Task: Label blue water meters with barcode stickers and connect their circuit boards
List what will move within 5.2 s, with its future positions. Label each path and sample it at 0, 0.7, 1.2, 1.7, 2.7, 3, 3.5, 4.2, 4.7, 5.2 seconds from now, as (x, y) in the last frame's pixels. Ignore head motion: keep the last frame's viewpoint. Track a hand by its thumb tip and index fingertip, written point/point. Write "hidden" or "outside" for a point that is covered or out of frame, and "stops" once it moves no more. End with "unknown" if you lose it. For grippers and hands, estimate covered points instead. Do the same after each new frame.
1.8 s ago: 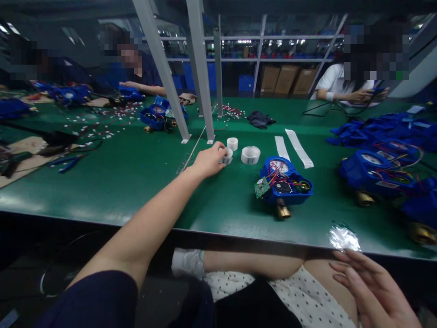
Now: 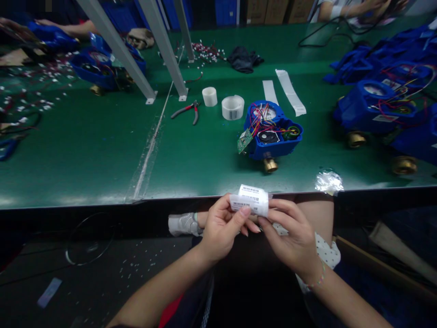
blue water meter: (271, 134) (271, 134) (271, 134) (271, 134) (271, 134) (271, 134) (272, 133) (270, 145) stops
roll of barcode stickers: (251, 200) (246, 206) (245, 199) (201, 124) (194, 120) stops
barcode sticker: hidden hidden (255, 207) (305, 196) (298, 186) (304, 190) (315, 199) (299, 144) (277, 133) (278, 132)
green circuit board with LCD: (244, 140) (244, 140) (244, 140) (244, 140) (240, 135) (239, 130) (244, 132) hidden hidden hidden
left hand: (251, 208)/(248, 206) (250, 222)/(254, 218) (249, 216)/(254, 215) (204, 131)/(202, 127) (248, 151)/(228, 127) (241, 144)/(221, 117) (263, 153)/(281, 143) (250, 161)/(265, 129) stops
right hand: (263, 219)/(261, 213) (262, 217)/(261, 207) (269, 214)/(265, 207) (317, 199)/(308, 194) (307, 191)/(302, 189) (313, 195)/(307, 192) (325, 204)/(315, 198) (322, 140)/(314, 148) (292, 128)/(292, 132) (292, 129)/(295, 133)

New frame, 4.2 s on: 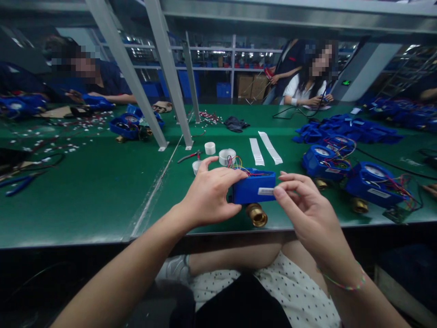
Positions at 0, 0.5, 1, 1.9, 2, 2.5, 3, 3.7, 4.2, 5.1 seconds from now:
blue water meter: (253, 190) (252, 189) (253, 190) (252, 196) (250, 188) (248, 187) (251, 186) (249, 188) (245, 186) (238, 175)
barcode sticker: (266, 191) (254, 183) (254, 183) hidden hidden hidden hidden hidden hidden hidden
green circuit board with LCD: hidden hidden hidden (222, 192) (223, 187) (225, 190) (221, 189) (223, 183) (222, 183) (223, 186)
left hand: (238, 201)/(247, 180) (238, 200)/(248, 179) (240, 200)/(249, 180) (240, 212)/(247, 212) (240, 206)/(250, 202) (226, 195)/(223, 184) (232, 201)/(217, 181) (226, 177)/(225, 195) (219, 163)/(221, 196) (224, 161)/(222, 195)
right hand: (277, 190)/(276, 194) (261, 181)/(263, 183) (262, 182)/(264, 184) (261, 222)/(277, 204) (260, 208)/(274, 191) (261, 206)/(276, 189) (262, 207)/(276, 190) (265, 208)/(275, 192) (261, 195)/(265, 184) (233, 181)/(230, 173)

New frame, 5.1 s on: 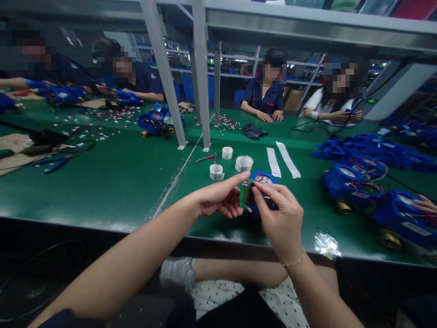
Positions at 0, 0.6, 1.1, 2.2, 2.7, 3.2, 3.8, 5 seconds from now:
green circuit board with LCD: (247, 196) (248, 195) (247, 194) (246, 195) (247, 195) (247, 194) (252, 195) (267, 217)
left hand: (251, 170)/(242, 204) (251, 169)/(244, 203) (251, 169)/(244, 202) (250, 169)/(244, 204) (251, 170)/(245, 204) (252, 171)/(246, 203) (242, 180)/(261, 205) (269, 223)/(268, 227)
right hand: (257, 192)/(255, 183) (255, 193)/(253, 184) (255, 192)/(254, 184) (255, 192)/(253, 186) (255, 193)/(254, 183) (255, 192)/(254, 184) (265, 216)/(268, 200) (278, 231)/(280, 209)

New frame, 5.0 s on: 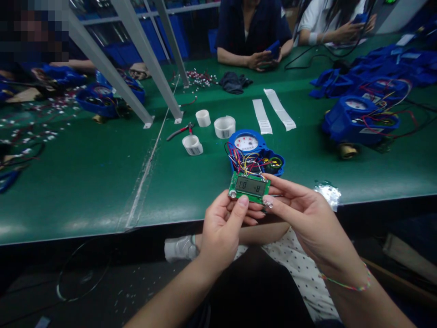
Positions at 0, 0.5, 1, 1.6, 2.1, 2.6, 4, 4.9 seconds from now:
clear protective film: hidden hidden hidden hidden hidden hidden (266, 221) (257, 216)
right hand: (264, 202)/(265, 174) (260, 202)/(262, 173) (261, 199)/(261, 175) (263, 199)/(264, 177) (262, 194)/(265, 176) (256, 171)/(260, 172) (282, 231)/(281, 223) (268, 227)/(264, 217)

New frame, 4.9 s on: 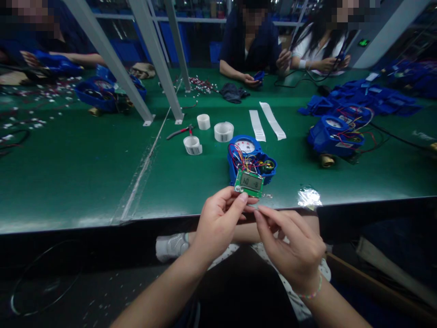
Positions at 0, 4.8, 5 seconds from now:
left hand: (250, 193)/(252, 199) (218, 144)/(209, 155) (216, 140)/(207, 153)
right hand: (262, 217)/(259, 207) (371, 145)/(382, 151) unknown

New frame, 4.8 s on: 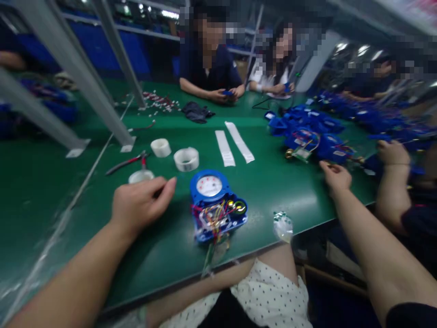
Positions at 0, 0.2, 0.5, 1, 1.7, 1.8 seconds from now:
green circuit board with LCD: (217, 252) (217, 252) (217, 252) (231, 246) (263, 210) (261, 213)

